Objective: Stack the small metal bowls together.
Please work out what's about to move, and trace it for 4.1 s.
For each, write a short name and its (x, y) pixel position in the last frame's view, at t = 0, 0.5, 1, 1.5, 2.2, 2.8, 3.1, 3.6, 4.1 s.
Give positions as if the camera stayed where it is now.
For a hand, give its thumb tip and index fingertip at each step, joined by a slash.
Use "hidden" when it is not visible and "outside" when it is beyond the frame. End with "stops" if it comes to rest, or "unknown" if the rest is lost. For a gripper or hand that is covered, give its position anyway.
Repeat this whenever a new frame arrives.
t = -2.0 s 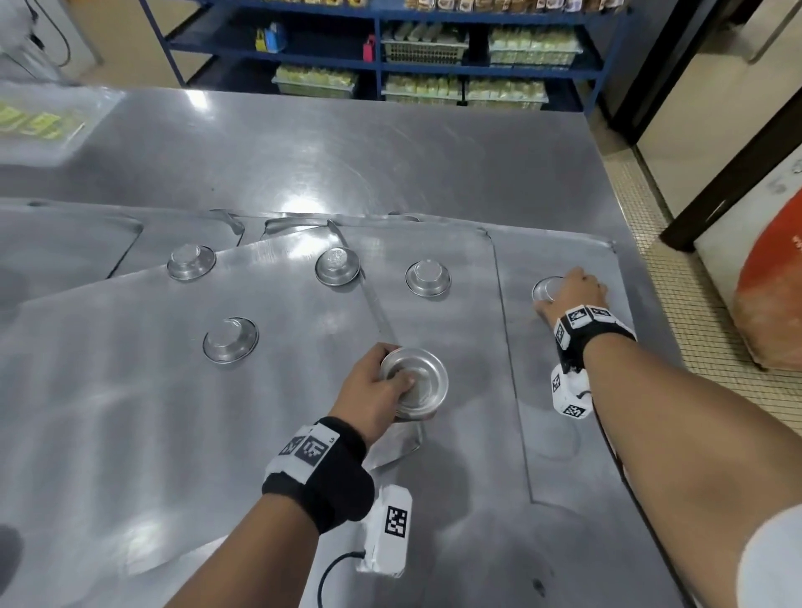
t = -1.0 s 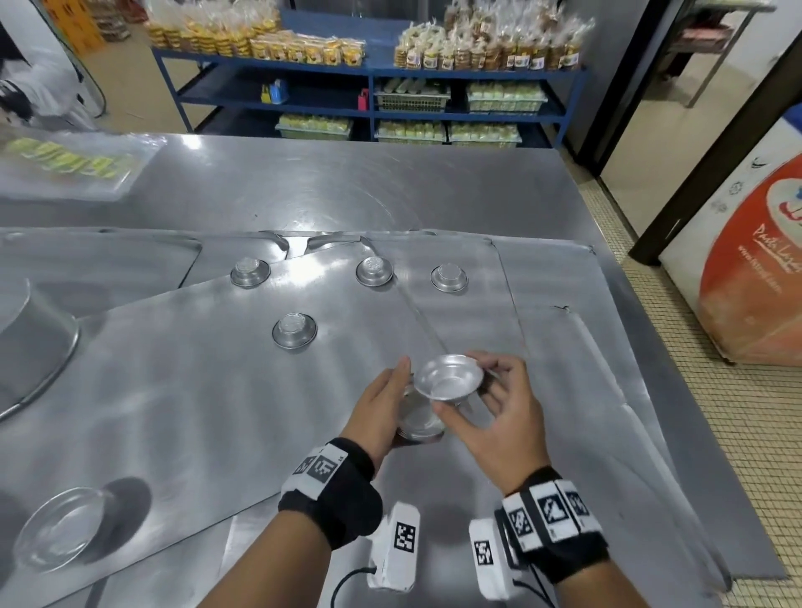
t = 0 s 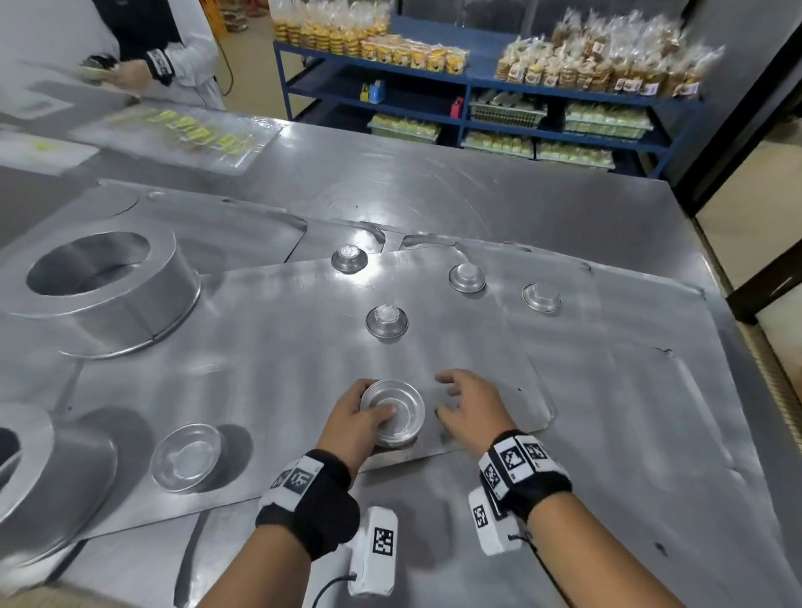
stack of small metal bowls: (392, 414) (348, 399) (340, 399) (332, 409) (322, 444) (271, 439) (248, 426) (263, 367) (278, 343)
small metal bowl: (387, 321) (385, 321) (381, 326) (371, 329) (328, 427) hidden hidden hidden hidden
left hand: (390, 414)/(393, 400) (344, 401)/(346, 386) (336, 401)/(337, 385) (332, 405)/(334, 396) (324, 418)/(330, 418) (269, 436)/(276, 418) (250, 425)/(256, 408) (259, 367)/(266, 353) (277, 340)/(280, 331)
right hand: (440, 407)/(435, 378) (384, 341)/(401, 312) (376, 346)/(391, 311) (351, 351)/(378, 307) (307, 477)/(343, 420) (272, 492)/(297, 399) (296, 430)/(311, 372) (341, 313)/(348, 291) (339, 261)/(356, 247)

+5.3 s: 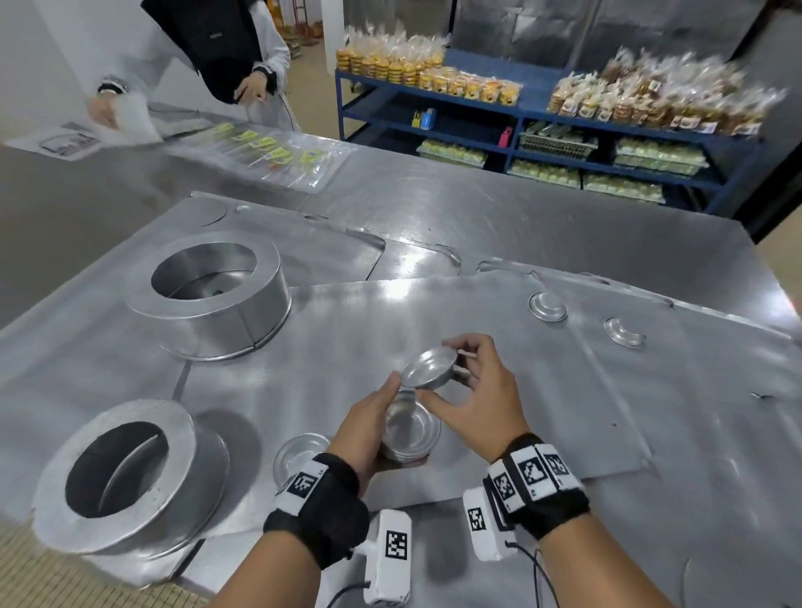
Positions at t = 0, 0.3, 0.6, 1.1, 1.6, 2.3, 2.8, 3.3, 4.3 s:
stack of small metal bowls: (409, 427) (414, 466) (430, 456) (467, 449) (533, 409) (558, 382) (559, 393) (557, 429) (525, 446)
small metal bowl: (429, 369) (436, 425) (431, 449) hidden hidden hidden hidden hidden hidden
small metal bowl: (624, 332) (624, 332) (624, 332) (624, 332) (624, 332) (621, 329) (620, 327) (612, 372) (524, 442)
left hand: (404, 374)/(425, 396) (419, 408)/(428, 423) (426, 451)/(434, 439) (463, 448)/(470, 435) (534, 406)/(536, 398) (558, 379)/(560, 372) (556, 392)/(561, 383) (568, 388)/(565, 411) (520, 440)/(524, 429)
right hand: (416, 397)/(449, 349) (424, 461)/(462, 409) (426, 492)/(458, 441) (518, 471)/(506, 436) (605, 386)/(602, 374) (615, 338)/(632, 326) (610, 341)/(633, 315) (591, 393)/(638, 358) (545, 483)/(554, 417)

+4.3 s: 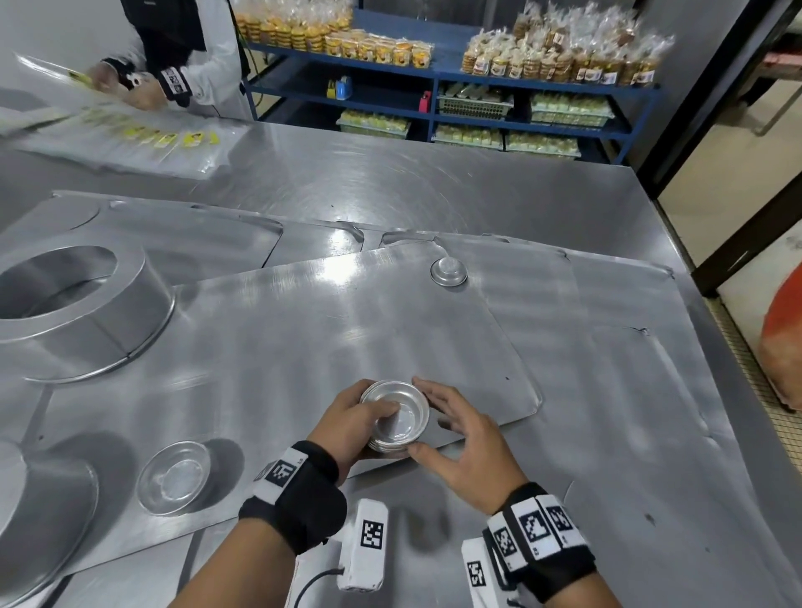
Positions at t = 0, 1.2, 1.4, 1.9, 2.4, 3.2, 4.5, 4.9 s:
stack of small metal bowls: (395, 416) (381, 362) (380, 363) (381, 378) (362, 411) (267, 447) (113, 542) (173, 489)
small metal bowl: (449, 271) (442, 270) (444, 271) (429, 286) (379, 367) (267, 440) hidden hidden
stack of small metal bowls: (174, 478) (174, 478) (174, 478) (174, 478) (174, 478) (174, 478) (204, 467) (281, 437)
left hand: (394, 410)/(401, 398) (377, 360)/(383, 353) (376, 360)/(381, 353) (381, 369)/(386, 369) (354, 349)/(381, 368) (269, 439)/(277, 421) (113, 554)/(124, 513) (183, 489)/(173, 472)
right hand: (410, 449)/(417, 383) (443, 283)/(455, 261) (441, 282)/(459, 259) (413, 304)/(434, 268) (371, 403)/(397, 348) (294, 463)/(284, 415) (223, 463)/(221, 461) (299, 438)/(296, 434)

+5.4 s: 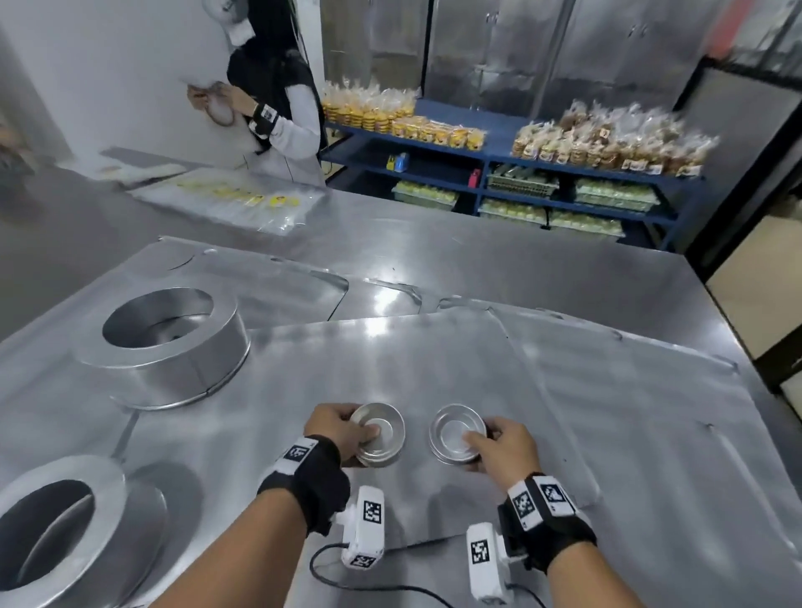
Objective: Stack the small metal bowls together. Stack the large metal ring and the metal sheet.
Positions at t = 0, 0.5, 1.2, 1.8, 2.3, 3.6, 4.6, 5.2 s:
stack of small metal bowls: (377, 432) (414, 341) (410, 266) stops
stack of small metal bowls: (457, 434) (482, 349) (454, 275) (443, 275) stops
tall metal ring mould: (73, 537) hidden hidden hidden hidden (64, 543) (238, 445) (297, 528)
left hand: (377, 438)/(377, 419) (421, 342)/(411, 336) (412, 268)/(404, 265) (419, 267)/(403, 271) (411, 273)/(392, 272) (4, 521)/outside (215, 432)/(220, 415) (273, 509)/(290, 464)
right hand: (467, 440)/(469, 433) (489, 356)/(491, 354) (457, 283)/(462, 281) (446, 277)/(453, 281) (434, 283)/(439, 282) (75, 510)/(120, 486) (277, 484)/(303, 449) (372, 511)/(378, 497)

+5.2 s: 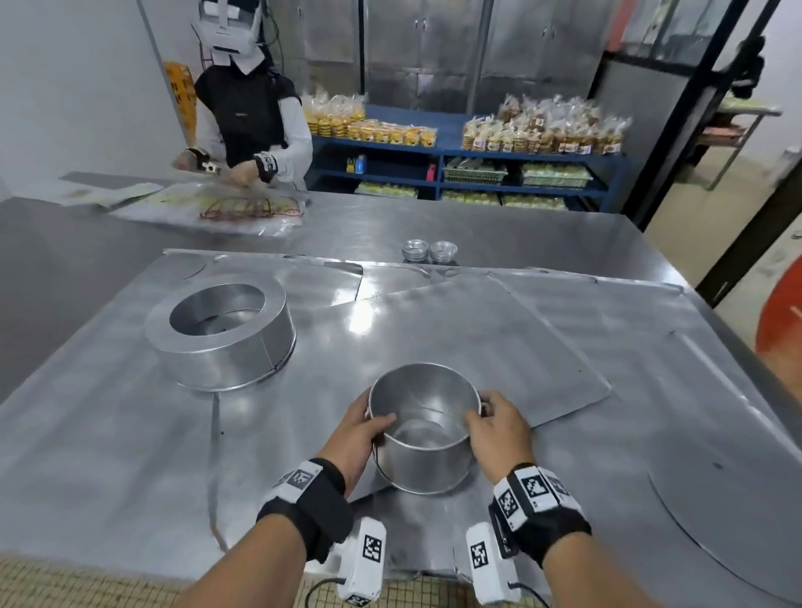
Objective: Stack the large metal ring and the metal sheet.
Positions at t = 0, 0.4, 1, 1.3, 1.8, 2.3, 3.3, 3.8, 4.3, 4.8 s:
tall metal ring mould: (424, 426) (428, 444) (425, 452) stops
round flat metal sheet: (178, 266) (178, 266) (178, 266) (178, 266) (178, 266) (178, 266) (182, 221) (239, 185) (376, 279) (432, 404)
left hand: (395, 422)/(396, 390) (392, 457)/(393, 410) (354, 421)/(350, 414) (266, 341)/(258, 343) (131, 267)/(127, 267) (168, 269)/(158, 257) (164, 222)/(143, 206) (211, 174)/(201, 151) (350, 261)/(338, 247) (426, 377)/(421, 354)
right hand: (467, 413)/(467, 404) (473, 447)/(471, 426) (418, 403)/(434, 389) (326, 352)/(346, 340) (215, 254)/(218, 235) (187, 267)/(195, 258) (184, 214)/(202, 202) (246, 175)/(260, 157) (397, 272)/(405, 247) (455, 390)/(454, 361)

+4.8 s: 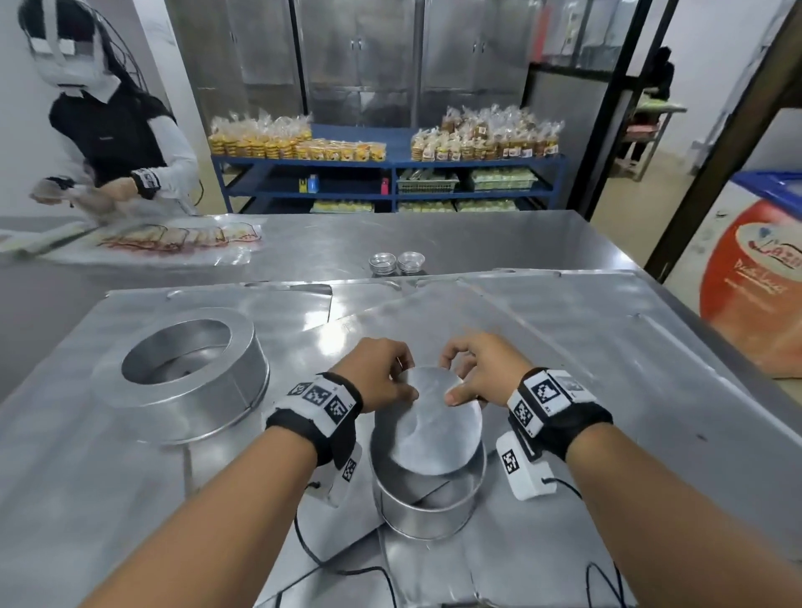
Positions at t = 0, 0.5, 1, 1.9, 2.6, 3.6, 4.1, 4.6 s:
tall metal ring mould: (429, 479) (429, 479) (428, 472) (435, 380) (469, 264) (466, 237) (466, 236) (452, 226)
round flat metal sheet: (429, 421) (426, 463) (426, 469) (432, 391) (468, 274) (462, 247) (461, 246) hidden
left hand: (419, 394)/(411, 371) (411, 421)/(414, 423) (405, 418)/(417, 405) (386, 360)/(393, 355) (443, 283)/(445, 278) (450, 241)/(443, 251) (448, 251)/(442, 257) (384, 274)/(370, 277)
right hand: (451, 404)/(447, 374) (448, 461)/(441, 428) (450, 449)/(443, 421) (481, 391)/(482, 381) (494, 286)/(499, 271) (477, 241)/(480, 246) (473, 245)/(480, 253) (400, 275)/(413, 273)

